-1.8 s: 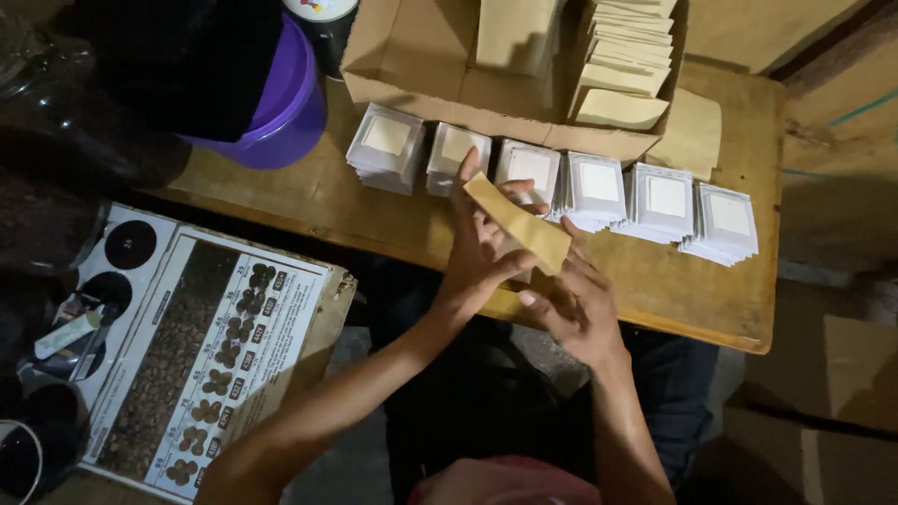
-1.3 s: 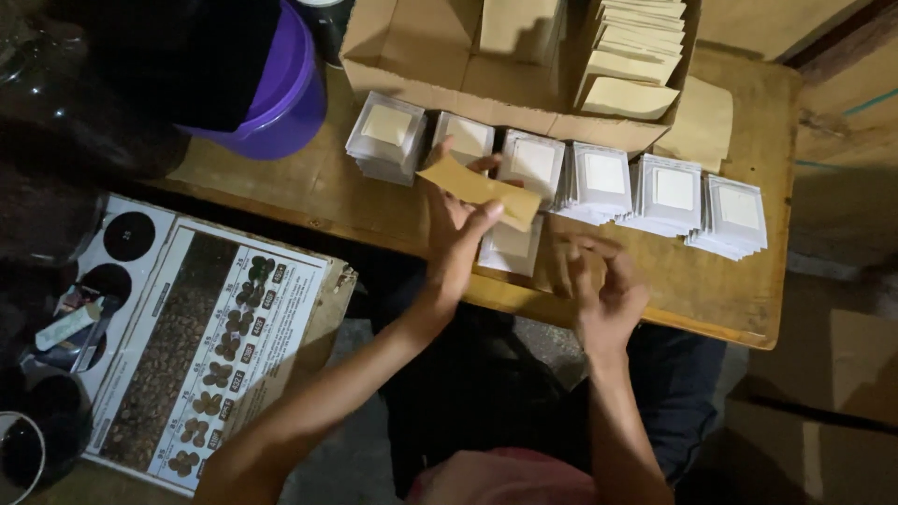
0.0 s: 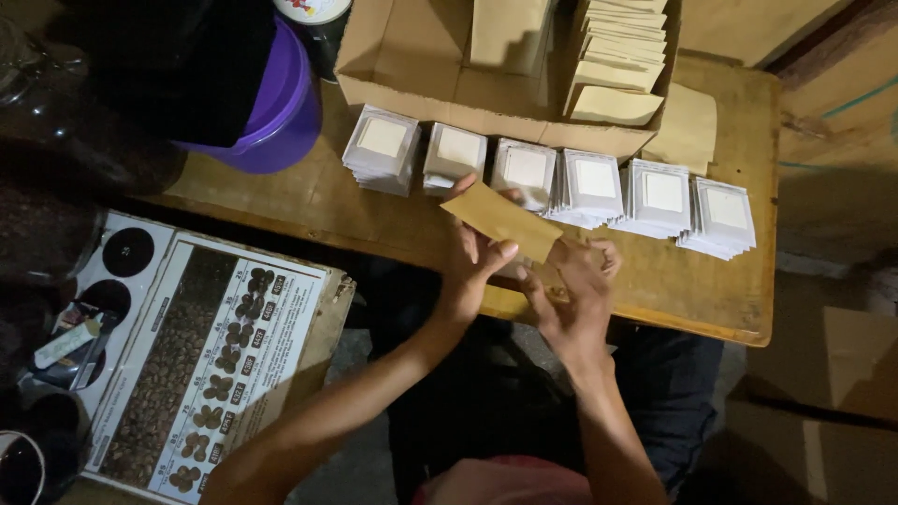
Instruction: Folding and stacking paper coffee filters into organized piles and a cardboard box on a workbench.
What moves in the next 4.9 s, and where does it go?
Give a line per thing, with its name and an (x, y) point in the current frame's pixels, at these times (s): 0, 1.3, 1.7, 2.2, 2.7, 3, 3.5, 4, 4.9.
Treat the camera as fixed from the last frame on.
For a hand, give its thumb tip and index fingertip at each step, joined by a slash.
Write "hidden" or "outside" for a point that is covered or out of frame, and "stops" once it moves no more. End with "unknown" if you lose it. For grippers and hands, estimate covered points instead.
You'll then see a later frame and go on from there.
brown paper envelope: (505, 222) (459, 194) (452, 192) (463, 202) (490, 219) (497, 225) (504, 235) (519, 247) (554, 257)
white drip coffee filter: (508, 248) (508, 248) (515, 247) (571, 249) (576, 261) (580, 257) (568, 268) hidden hidden
left hand: (520, 246)/(471, 175) (482, 215)/(418, 170) (466, 212)/(400, 164) (472, 210)/(411, 175) (497, 236)/(439, 201) (509, 239)/(442, 189) (508, 250)/(460, 208) (538, 259)/(483, 212) (553, 241)/(544, 229)
right hand: (515, 267)/(530, 267) (508, 273)/(547, 258) (496, 277)/(546, 253) (578, 262)/(586, 257) (574, 265)/(586, 260) (582, 262)/(591, 252) (571, 268)/(574, 257) (542, 278)/(554, 291) (577, 256)/(592, 247)

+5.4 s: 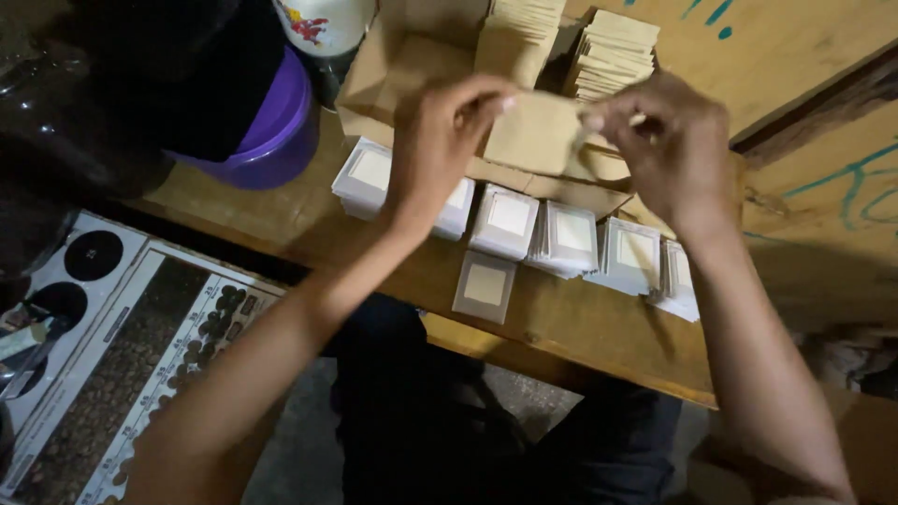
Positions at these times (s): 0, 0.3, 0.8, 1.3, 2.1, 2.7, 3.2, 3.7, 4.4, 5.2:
brown paper envelope: (535, 133) (522, 84) (504, 88) stops
brown paper envelope: (662, 195) (662, 195) (662, 195) (662, 195) (662, 195) (739, 167) (565, 256) (547, 264) (536, 274) (540, 274)
left hand: (508, 99)/(513, 91) (497, 58)/(495, 46) (459, 63)/(470, 81) (471, 55)/(474, 83) (474, 185)/(475, 171) (484, 249)/(486, 237) (515, 272)/(503, 261) (504, 249)/(491, 269) (512, 260)/(481, 279) (515, 257)/(483, 277)
right hand: (600, 115)/(595, 116) (585, 44)/(558, 54) (556, 70)/(543, 67) (616, 58)/(617, 45) (670, 197)/(685, 210) (736, 187)/(763, 213) (537, 278)/(563, 248) (578, 283)/(570, 291) (566, 287)/(566, 296) (578, 287)/(589, 279)

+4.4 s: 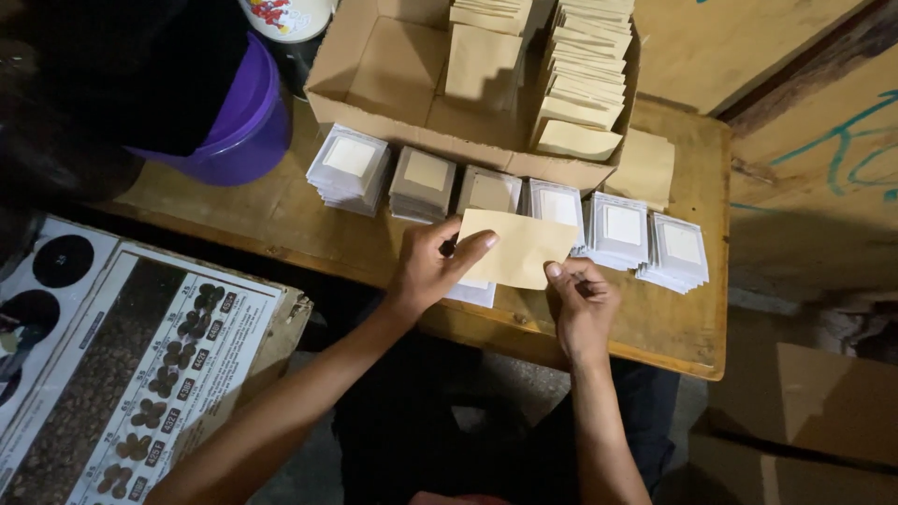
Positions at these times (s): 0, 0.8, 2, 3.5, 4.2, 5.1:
brown paper envelope: (515, 250) (521, 249) (522, 253) (533, 263) (536, 267) (557, 250)
left hand: (489, 236)/(460, 259) (493, 233)/(462, 257) (493, 243)/(467, 260) (515, 259)/(473, 271) (522, 258)/(471, 272) (502, 248)/(494, 255)
right hand: (549, 263)/(549, 272) (561, 263)/(572, 254) (551, 268)/(558, 270) (556, 279)/(555, 285) (555, 280)/(549, 274) (601, 266)/(584, 246)

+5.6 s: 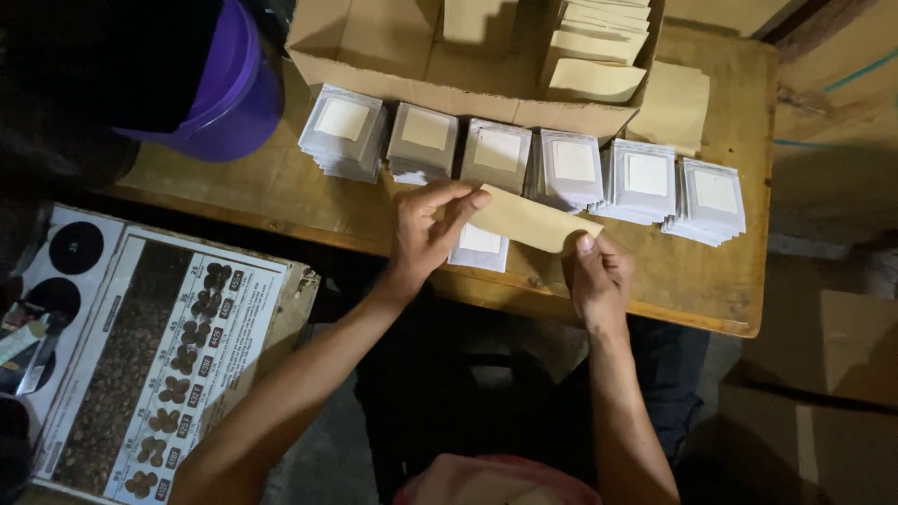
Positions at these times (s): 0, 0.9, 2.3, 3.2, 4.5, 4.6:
brown paper envelope: (533, 220) (565, 212) (371, 191) (400, 210) (433, 241) (432, 240)
white drip coffee filter: (480, 243) (480, 243) (480, 243) (543, 253) (498, 261) (494, 263)
left hand: (488, 196)/(486, 201) (490, 203)/(499, 188) (415, 195)/(308, 164) (393, 202)/(360, 193) (440, 223)/(371, 215) (442, 225)/(375, 215)
right hand: (584, 238)/(567, 231) (627, 228)/(601, 214) (459, 259)/(523, 224) (536, 256)/(563, 245) (513, 265)/(513, 252) (508, 267)/(504, 256)

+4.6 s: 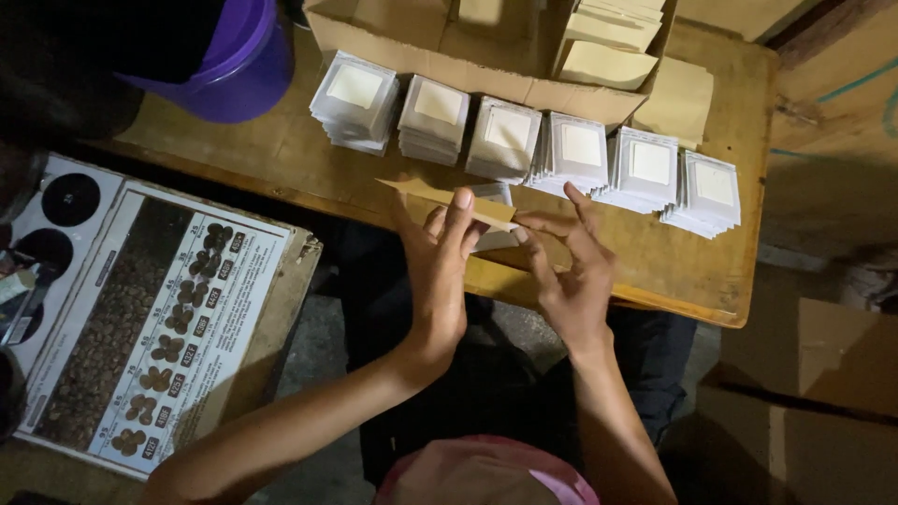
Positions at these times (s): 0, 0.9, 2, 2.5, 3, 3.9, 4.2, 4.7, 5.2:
brown paper envelope: (450, 202) (510, 199) (572, 209) (553, 122) outside outside outside outside outside
left hand: (466, 181)/(391, 178) (459, 179)/(392, 152) (582, 159)/(583, 155) (536, 76)/(532, 70) outside outside outside outside outside
right hand: (523, 234)/(521, 221) (564, 220)/(566, 215) (638, 156)/(625, 171) (607, 191)/(596, 181) outside outside outside outside outside

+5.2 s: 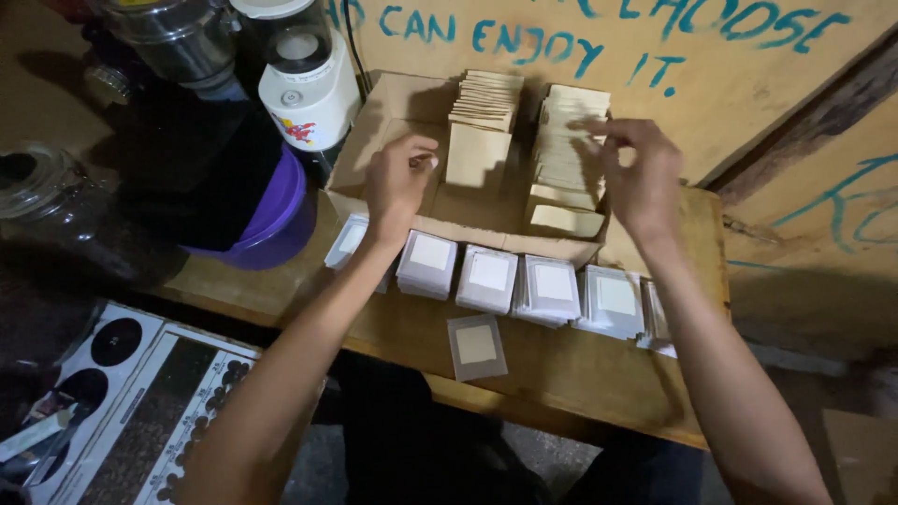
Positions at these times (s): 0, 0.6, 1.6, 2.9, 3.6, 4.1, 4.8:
brown paper envelope: (620, 248) (638, 241) (554, 317) (495, 333) (493, 332) (490, 349) (495, 337)
left hand: (436, 157)/(438, 146) (453, 260)/(457, 249) (506, 362)/(492, 331) (463, 325)/(456, 336) (462, 318)/(453, 328) (491, 352)/(479, 333) (481, 335)/(467, 333)
right hand: (606, 145)/(590, 129) (649, 252)/(676, 245) (557, 344)/(648, 282) (535, 343)/(564, 328) (525, 347)/(536, 342) (522, 347)/(528, 349) (536, 348)/(534, 353)

